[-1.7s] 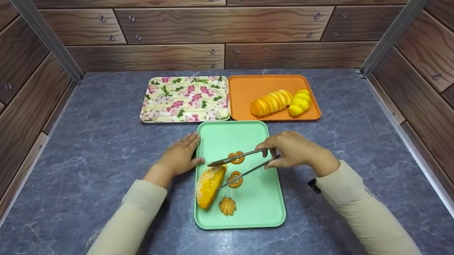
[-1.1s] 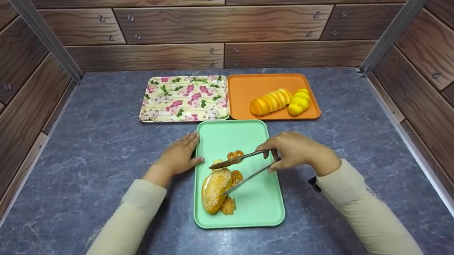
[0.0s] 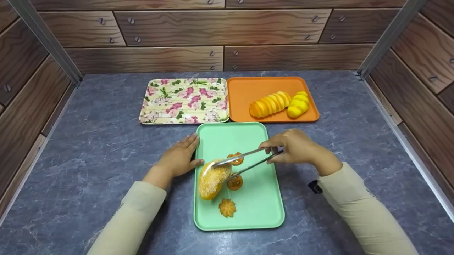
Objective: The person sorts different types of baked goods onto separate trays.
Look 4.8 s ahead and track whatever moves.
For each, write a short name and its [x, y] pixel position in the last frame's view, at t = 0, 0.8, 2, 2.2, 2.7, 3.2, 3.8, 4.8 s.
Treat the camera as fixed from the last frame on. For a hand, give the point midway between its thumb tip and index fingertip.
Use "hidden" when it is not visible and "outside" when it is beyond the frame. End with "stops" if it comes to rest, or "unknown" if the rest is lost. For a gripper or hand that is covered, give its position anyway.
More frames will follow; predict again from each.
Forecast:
metal tongs: [248, 160] [257, 108] [266, 92] [265, 93] [263, 93] [267, 93] [265, 93] [260, 139]
sesame bread roll: [214, 180] [223, 106] [245, 84] [245, 86] [246, 89] stops
right hand: [268, 159] [277, 118] [281, 105] [279, 105] [278, 107] [280, 107] [279, 107] [278, 145]

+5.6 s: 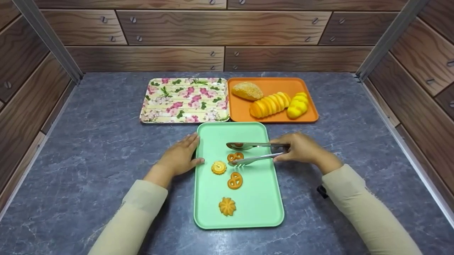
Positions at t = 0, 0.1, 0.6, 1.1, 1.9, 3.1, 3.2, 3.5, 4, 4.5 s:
metal tongs: [258, 151] [258, 151] [258, 151] [256, 137] [258, 135] [256, 134] [252, 129] [244, 118] [235, 112] [232, 112]
pretzel-shaped cookie: [236, 157] [236, 157] [235, 156] [234, 139] [237, 137] [237, 136] [233, 130] [227, 118] [222, 112] [219, 112]
right hand: [276, 155] [276, 155] [276, 154] [273, 143] [276, 143] [274, 140] [270, 135] [262, 126] [253, 121] [248, 121]

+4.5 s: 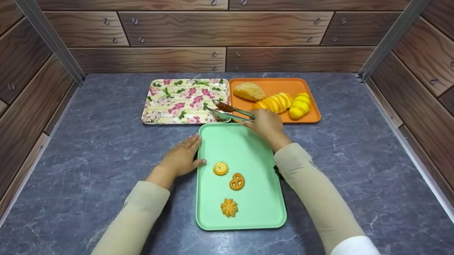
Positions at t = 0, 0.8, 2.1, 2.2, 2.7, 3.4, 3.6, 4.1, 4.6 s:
metal tongs: [233, 113] [233, 112] [245, 139] [245, 143] [241, 157] [240, 159] [240, 160] [241, 150] [237, 126]
round yellow swirl cookie: [221, 169] [221, 169] [221, 169] [221, 169] [221, 169] [221, 169] [220, 168] [221, 157] [217, 126]
right hand: [250, 122] [251, 121] [263, 145] [262, 149] [260, 160] [259, 163] [259, 162] [260, 154] [255, 133]

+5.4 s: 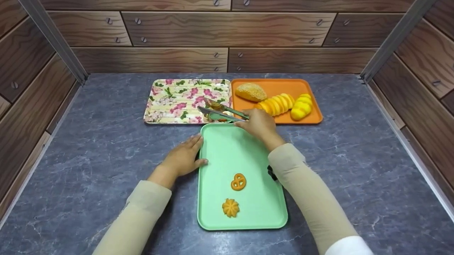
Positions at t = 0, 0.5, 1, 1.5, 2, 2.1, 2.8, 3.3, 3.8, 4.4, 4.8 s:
metal tongs: [224, 113] [217, 111] [216, 115] [219, 111] [229, 114] [231, 115] [251, 140] [257, 167] [259, 171] [258, 170] [258, 162]
pretzel-shaped cookie: [239, 182] [239, 182] [239, 182] [239, 182] [239, 182] [239, 182] [239, 182] [239, 182] [239, 182] [238, 180] [236, 170]
right hand: [243, 121] [234, 122] [233, 124] [237, 121] [247, 124] [248, 126] [269, 147] [276, 167] [278, 171] [278, 170] [277, 164]

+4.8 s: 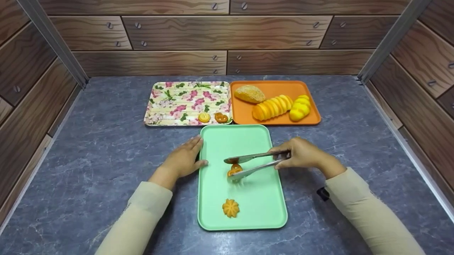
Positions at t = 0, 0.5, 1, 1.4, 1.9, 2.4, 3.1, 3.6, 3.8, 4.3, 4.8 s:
metal tongs: [258, 162] [253, 139] [245, 121] [238, 112] [235, 107] [233, 107] [233, 105] [235, 101] [237, 104] [239, 119] [244, 144]
pretzel-shaped cookie: [236, 171] [228, 144] [224, 121] [223, 110] [222, 108] stops
right hand: [276, 164] [271, 144] [263, 129] [257, 123] [252, 120] [249, 117] [249, 117] [252, 113] [252, 116] [255, 129] [262, 149]

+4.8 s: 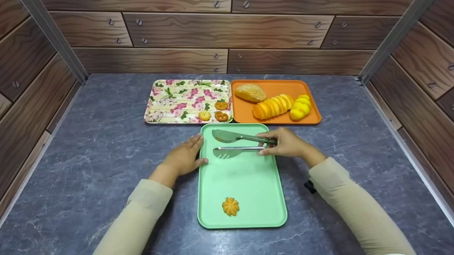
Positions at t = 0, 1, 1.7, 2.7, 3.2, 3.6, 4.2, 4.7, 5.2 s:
metal tongs: [244, 143] [248, 185] [248, 190] [248, 184] [247, 185] [246, 183] stops
flower-shaped cookie: [231, 207] [231, 207] [230, 206] [230, 199] [229, 200] [228, 197] stops
right hand: [263, 148] [268, 182] [267, 186] [268, 181] [266, 184] [266, 181] stops

